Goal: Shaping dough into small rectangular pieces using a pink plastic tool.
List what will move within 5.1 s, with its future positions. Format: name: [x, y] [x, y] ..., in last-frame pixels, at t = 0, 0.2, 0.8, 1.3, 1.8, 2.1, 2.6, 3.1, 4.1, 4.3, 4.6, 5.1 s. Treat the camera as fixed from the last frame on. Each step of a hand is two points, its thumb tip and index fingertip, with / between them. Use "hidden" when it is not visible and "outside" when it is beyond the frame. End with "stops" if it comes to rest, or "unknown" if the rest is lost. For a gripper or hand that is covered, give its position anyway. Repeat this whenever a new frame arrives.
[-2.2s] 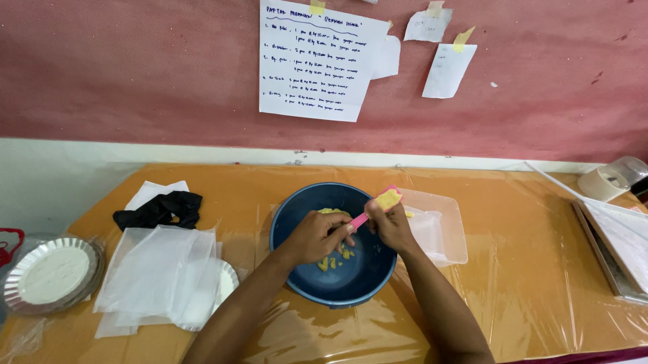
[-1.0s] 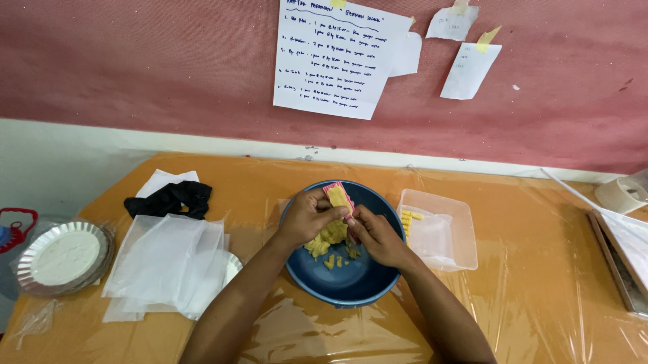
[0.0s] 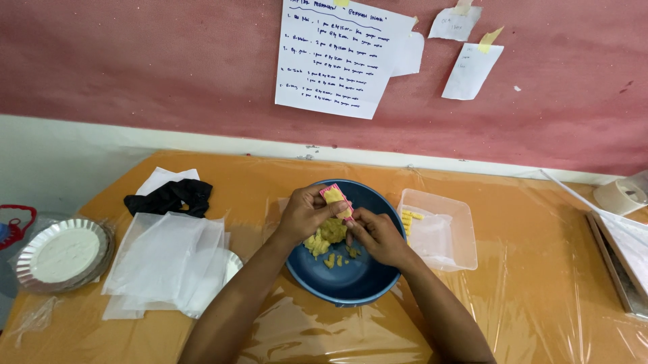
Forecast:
pink ridged plastic paddle: [338, 203] [342, 199] [340, 204] [340, 205] [339, 203] [339, 204] [340, 204] [340, 204] [349, 197] [343, 200] [359, 221] [357, 225]
small yellow dough piece: [335, 200] [340, 196] [338, 202] [337, 203] [336, 201] [335, 202] [337, 201] [335, 201] [342, 189] [347, 189] [363, 218] [362, 223]
left hand: [350, 202]/[345, 201] [352, 206]/[345, 188] [347, 198]/[341, 197] [342, 196]/[334, 196] [343, 194]/[332, 187] [338, 192]/[328, 194] [339, 190]/[330, 188] [336, 187]/[328, 190] [352, 197]/[345, 207] [347, 203]/[354, 198] [353, 225]/[361, 225] [360, 235]/[366, 224]
right hand: [348, 223]/[346, 229] [350, 219]/[348, 227] [350, 220]/[348, 227] [348, 219]/[347, 225] [347, 221]/[345, 226] [346, 222]/[345, 229] [350, 219]/[344, 224] [348, 220]/[343, 226] [348, 220]/[349, 225] [365, 210]/[368, 204] [375, 205]/[378, 211] [378, 205]/[379, 225]

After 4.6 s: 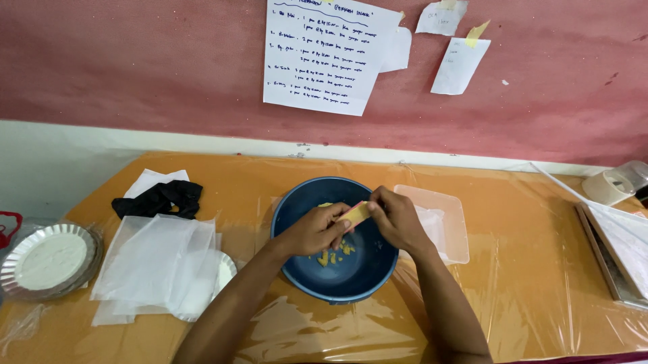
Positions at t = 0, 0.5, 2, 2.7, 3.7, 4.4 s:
pink ridged plastic paddle: [351, 217] [349, 222] [342, 204] [344, 207] [347, 213] [344, 204]
small yellow dough piece: [355, 214] [354, 220] [345, 201] [347, 205] [349, 212] [348, 198]
left hand: [345, 222]/[354, 221] [352, 232]/[359, 221] [342, 214]/[346, 206] [348, 218]/[350, 210] [356, 214]/[359, 224] [340, 197]/[350, 199]
right hand: [367, 201]/[370, 207] [369, 201]/[371, 221] [369, 198]/[363, 196] [364, 200]/[361, 206] [356, 207]/[359, 230] [340, 220]/[337, 218]

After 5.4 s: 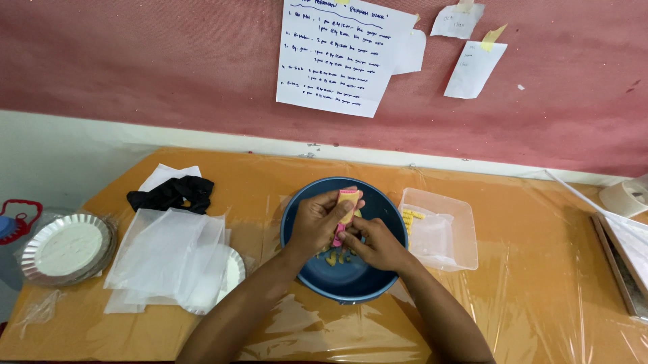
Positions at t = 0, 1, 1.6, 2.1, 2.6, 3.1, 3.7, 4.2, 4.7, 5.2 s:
pink ridged plastic paddle: [345, 209] [342, 216] [341, 217] [339, 211] [341, 203] [340, 198] [339, 199] [340, 197] stops
small yellow dough piece: [347, 205] [344, 212] [341, 212] [337, 205] [336, 192] [332, 192] [330, 193] [331, 192] stops
left hand: [355, 201]/[360, 191] [349, 198]/[355, 192] [354, 205]/[355, 195] [350, 197]/[348, 188] [347, 195]/[346, 196] [346, 196]/[351, 189] [350, 200]/[353, 192] [354, 204]/[353, 192] [352, 202]/[353, 190] [353, 203]/[354, 187]
right hand: [340, 233]/[333, 233] [338, 238]/[334, 240] [336, 238]/[335, 243] [340, 234]/[341, 242] [350, 224]/[344, 233] [358, 215]/[346, 222] [357, 216]/[346, 222] [358, 215]/[347, 223] [360, 213]/[348, 222] [362, 212]/[350, 219]

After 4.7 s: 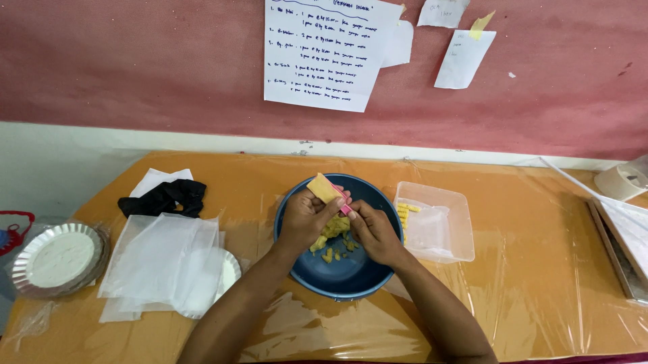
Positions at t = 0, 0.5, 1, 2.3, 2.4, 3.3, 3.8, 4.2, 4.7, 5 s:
pink ridged plastic paddle: [333, 194] [335, 194] [335, 192] [334, 197] [335, 195] [332, 196] [329, 202] [329, 203] [344, 194] [350, 199]
small yellow dough piece: [324, 189] [327, 189] [328, 188] [324, 191] [327, 189] [324, 192] [315, 190] [316, 191] [350, 180] [359, 191]
left hand: [344, 200]/[345, 187] [345, 201]/[346, 184] [358, 212]/[307, 157] [349, 211]/[305, 156] [355, 216]/[314, 158] [352, 213]/[311, 159] [331, 193]/[298, 154] [320, 187]/[294, 155] [343, 203]/[346, 206] [340, 204]/[344, 212]
right hand: [353, 211]/[341, 220] [355, 210]/[343, 218] [357, 214]/[343, 217] [355, 219]/[339, 218] [357, 218]/[340, 218] [355, 220]/[339, 219] [354, 221]/[339, 222] [352, 222]/[337, 221] [339, 229]/[333, 223] [369, 212]/[391, 163]

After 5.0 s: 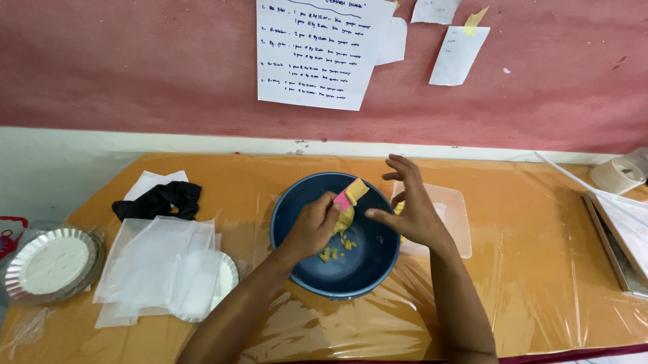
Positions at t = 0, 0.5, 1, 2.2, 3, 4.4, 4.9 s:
pink ridged plastic paddle: [346, 198] [353, 214] [353, 214] [350, 201] [354, 202] [355, 201] [347, 191]
small yellow dough piece: [355, 190] [365, 210] [366, 210] [365, 195] [387, 187] [403, 208] [403, 207]
left hand: [336, 204]/[341, 211] [342, 222]/[348, 222] [339, 221]/[346, 223] [335, 212]/[343, 213] [334, 218]/[343, 217] [337, 215]/[346, 216] [329, 210]/[341, 207]
right hand: [366, 211]/[387, 162] [349, 232]/[361, 169] [358, 225]/[370, 168] [355, 205]/[368, 199] [386, 193]/[393, 177] [410, 215]/[407, 206] [411, 214]/[412, 210]

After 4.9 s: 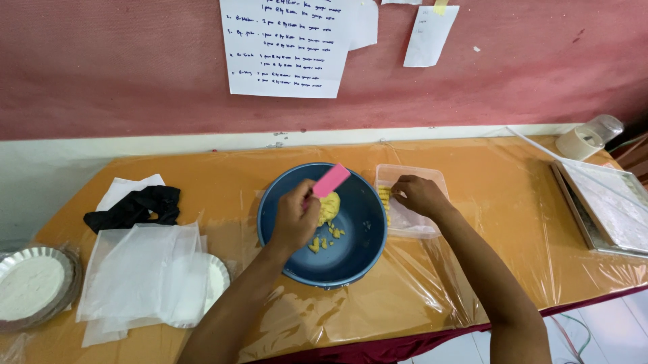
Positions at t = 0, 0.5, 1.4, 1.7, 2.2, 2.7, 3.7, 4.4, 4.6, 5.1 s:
pink ridged plastic paddle: [330, 181] [311, 164] [293, 154] [296, 156] [299, 159] [300, 161] [306, 163] [312, 167] [309, 167] [318, 175]
bunch of yellow dough scraps: [324, 242] [324, 242] [324, 242] [324, 242] [319, 244] hidden hidden hidden hidden [322, 173]
left hand: [314, 202]/[325, 197] [300, 181]/[312, 185] [284, 176]/[295, 178] [285, 177]/[297, 180] [289, 177]/[298, 185] [290, 178]/[299, 186] [294, 180]/[304, 182] [299, 183]/[307, 193] [297, 183]/[310, 184] [308, 190]/[320, 186]
right hand: [394, 197]/[394, 193] [383, 187]/[379, 180] [341, 241]/[343, 233] [335, 240]/[334, 230] [332, 253]/[319, 233] [317, 259]/[312, 247] [323, 252]/[316, 245] [317, 244]/[318, 247] [319, 240]/[319, 237] [323, 176]/[323, 166]

